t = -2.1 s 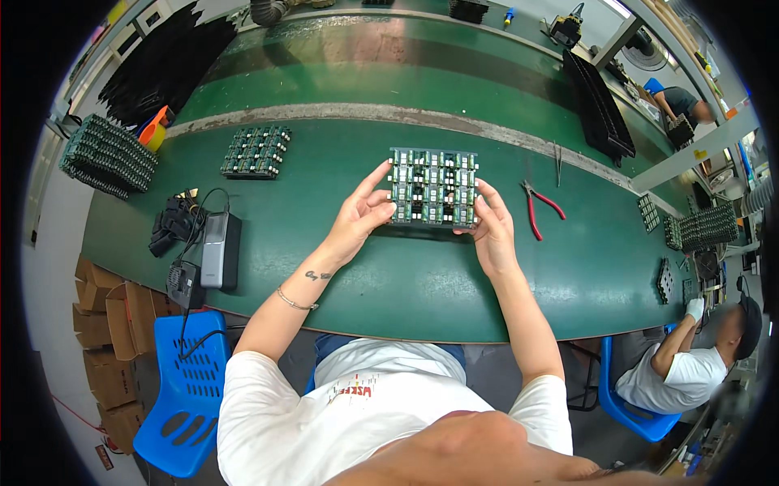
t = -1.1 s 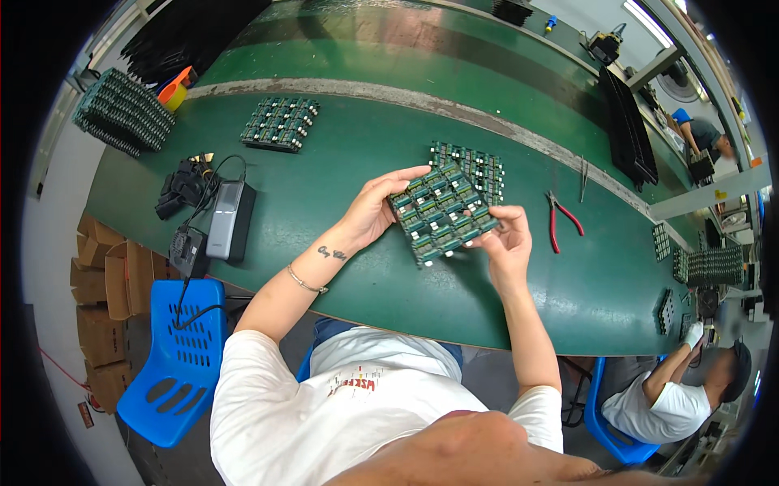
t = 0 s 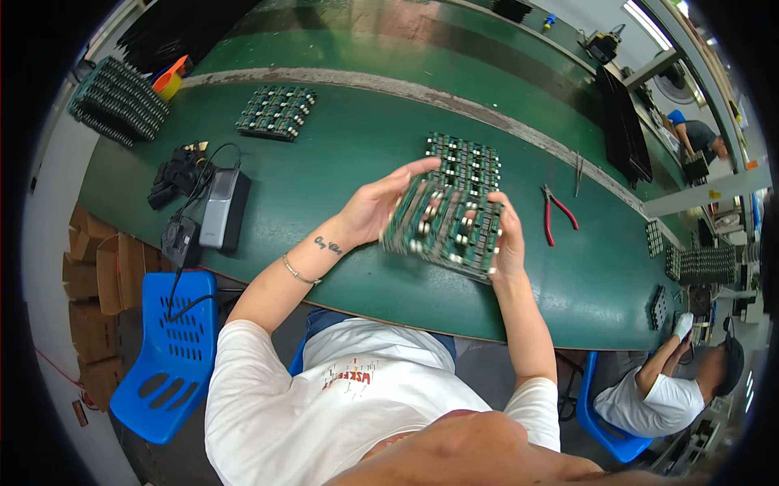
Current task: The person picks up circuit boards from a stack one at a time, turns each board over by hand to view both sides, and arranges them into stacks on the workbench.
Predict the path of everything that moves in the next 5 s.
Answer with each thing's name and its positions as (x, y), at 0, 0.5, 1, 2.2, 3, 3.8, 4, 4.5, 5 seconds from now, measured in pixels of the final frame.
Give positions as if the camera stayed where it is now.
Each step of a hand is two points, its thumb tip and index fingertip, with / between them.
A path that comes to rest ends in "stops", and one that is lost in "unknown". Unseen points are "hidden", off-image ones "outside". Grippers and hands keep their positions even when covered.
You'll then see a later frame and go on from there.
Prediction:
green circuit board panel: (443, 227) (470, 202) (470, 204) (444, 187) (457, 190) (455, 190) (452, 190) (450, 187) (439, 195)
left hand: (407, 175)/(430, 168) (415, 201)/(433, 176) (420, 206)/(438, 178) (388, 168)/(441, 169) (380, 161)/(436, 166) (389, 166)/(439, 170) unknown
right hand: (501, 211)/(494, 192) (527, 193)/(495, 173) (517, 193)/(489, 177) (453, 246)/(472, 210) (496, 212)/(487, 213) (498, 214)/(489, 215) (500, 214)/(491, 214) (500, 206)/(492, 211) (489, 205)/(463, 210)

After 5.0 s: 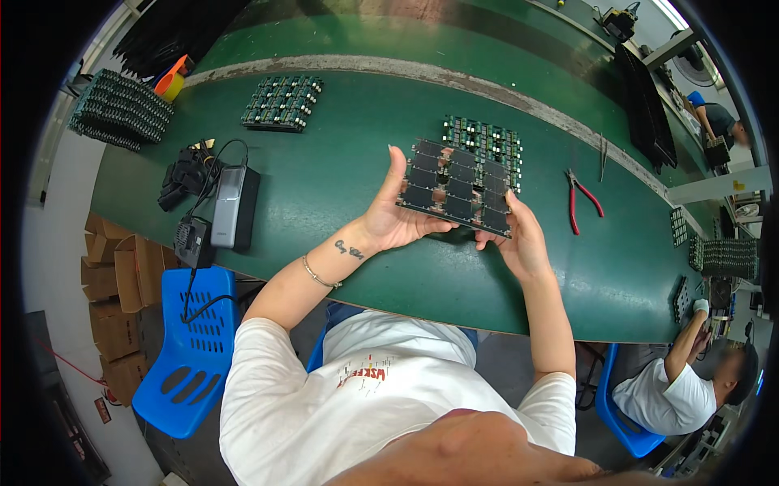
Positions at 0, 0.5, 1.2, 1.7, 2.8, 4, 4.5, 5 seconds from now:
green circuit board panel: (456, 187) (455, 184) (271, 66) (281, 99) stops
green circuit board panel: (483, 146) (483, 146) (483, 146) (483, 146) (479, 166) (443, 203) (448, 200) (476, 215)
left hand: (391, 145)/(458, 166) (390, 140)/(464, 156) (310, 66)/(257, 23) (314, 102)/(278, 65) (440, 201)/(472, 117) (420, 161)/(445, 158) (419, 158)/(444, 157) (434, 189)/(458, 172)
right hand: (511, 193)/(484, 198) (507, 190)/(477, 201) (514, 180)/(513, 167) (512, 181)/(514, 166) (522, 178)/(523, 156) (488, 240)/(500, 218) (501, 222)/(506, 201) (534, 188)/(508, 176)

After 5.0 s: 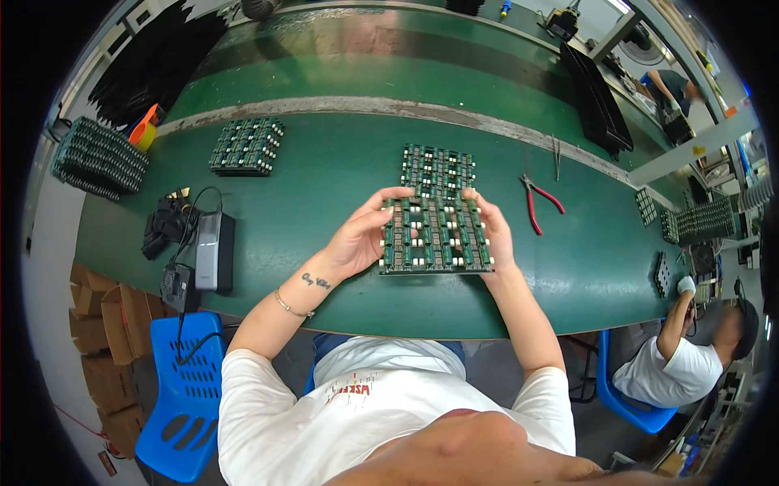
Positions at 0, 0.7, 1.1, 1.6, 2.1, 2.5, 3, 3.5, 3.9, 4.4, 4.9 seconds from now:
green circuit board panel: (436, 233) (442, 231) (442, 233) (442, 228) (454, 198) (413, 210) (414, 216) (416, 215) (420, 214) stops
left hand: (393, 215)/(414, 196) (402, 255)/(410, 241) (409, 260)/(420, 244) (402, 254)/(407, 217) (422, 247)/(421, 191) (344, 198)/(411, 187) (330, 193)/(400, 188) (339, 191)/(409, 184) (341, 192)/(412, 187) (343, 196)/(419, 193) (346, 193)/(421, 191)
right hand: (489, 198)/(463, 192) (490, 190)/(454, 189) (482, 193)/(451, 193) (489, 190)/(457, 188) (449, 236)/(469, 204) (464, 231)/(475, 205) (473, 222)/(456, 232) (474, 218)/(459, 234) (475, 217)/(463, 234) (481, 222)/(461, 225) (484, 217)/(460, 213)

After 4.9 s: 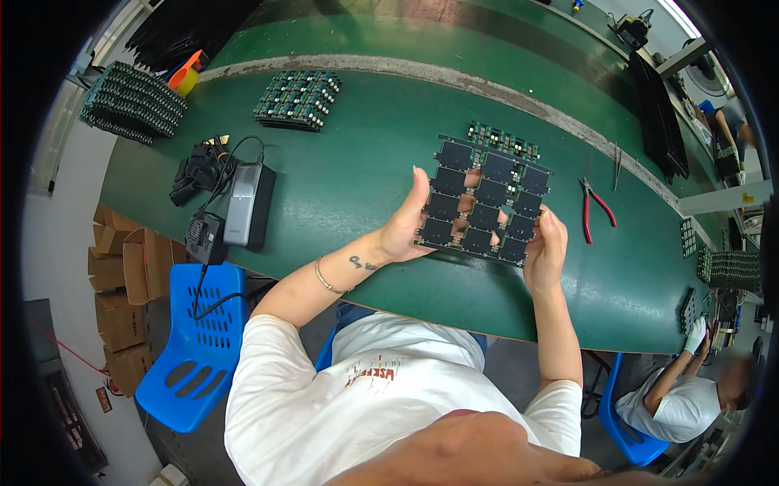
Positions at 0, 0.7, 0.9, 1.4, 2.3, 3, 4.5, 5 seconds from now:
green circuit board panel: (484, 200) (478, 198) (471, 198) (470, 193) (287, 72) (301, 93) stops
green circuit board panel: (504, 145) (504, 145) (504, 145) (504, 145) (504, 145) (510, 162) (499, 163) (495, 177)
left hand: (408, 162)/(488, 174) (406, 152)/(483, 171) (401, 151)/(478, 171) (398, 148)/(476, 172) (317, 75)/(276, 44) (347, 94)/(312, 50) (455, 192)/(452, 137) (442, 181)/(452, 139)
right hand: (544, 214)/(520, 204) (529, 200)/(517, 215) (528, 200)/(512, 213) (523, 202)/(505, 214) (527, 180)/(541, 167) (531, 182)/(540, 163) (536, 195)/(533, 169) (547, 194)/(538, 173)

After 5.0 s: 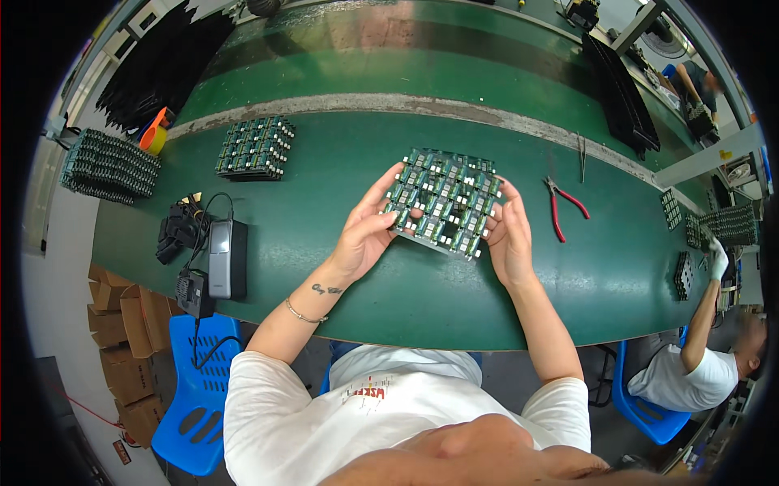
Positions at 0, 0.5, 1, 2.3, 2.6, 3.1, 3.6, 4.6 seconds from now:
green circuit board panel: (442, 203) (424, 226) (428, 226) (444, 233) (453, 234) (459, 235) (460, 233) (461, 211)
left hand: (395, 215)/(401, 169) (373, 188)/(407, 178) (375, 187)/(409, 178) (386, 224)/(402, 197) (399, 245)/(409, 206) (403, 251)/(420, 213) (407, 246)/(425, 210) (409, 206)/(420, 183)
right hand: (504, 206)/(493, 185) (480, 245)/(480, 224) (484, 242)/(487, 215) (522, 198)/(475, 179) (517, 199)/(474, 184) (510, 197)/(471, 184) (506, 197)/(469, 186) (500, 220)/(498, 184)

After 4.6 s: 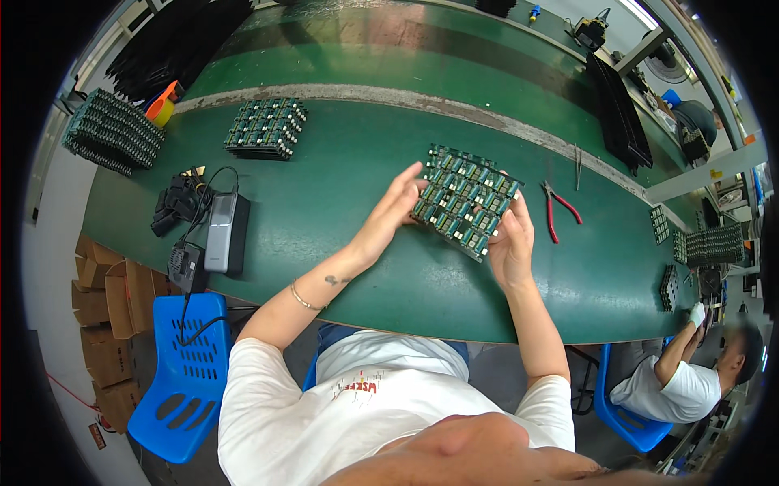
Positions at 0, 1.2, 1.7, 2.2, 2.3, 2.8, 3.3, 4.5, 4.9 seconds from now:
green circuit board panel: (465, 203) (430, 209) (432, 209) (436, 208) (437, 209) (438, 215) (439, 211) (439, 204) (433, 191)
left hand: (419, 192)/(428, 173) (367, 197)/(429, 180) (371, 193)/(430, 179) (376, 196)/(432, 181) (375, 198)/(431, 183) (377, 212)/(432, 190) (384, 208)/(425, 191) (379, 176)/(433, 175) (382, 167)/(417, 146)
right hand: (503, 212)/(501, 180) (480, 228)/(469, 232) (481, 230)/(473, 233) (485, 224)/(475, 228) (486, 225)/(476, 229) (484, 231)/(476, 237) (489, 228)/(469, 220) (489, 209)/(470, 216) (481, 192)/(498, 179)

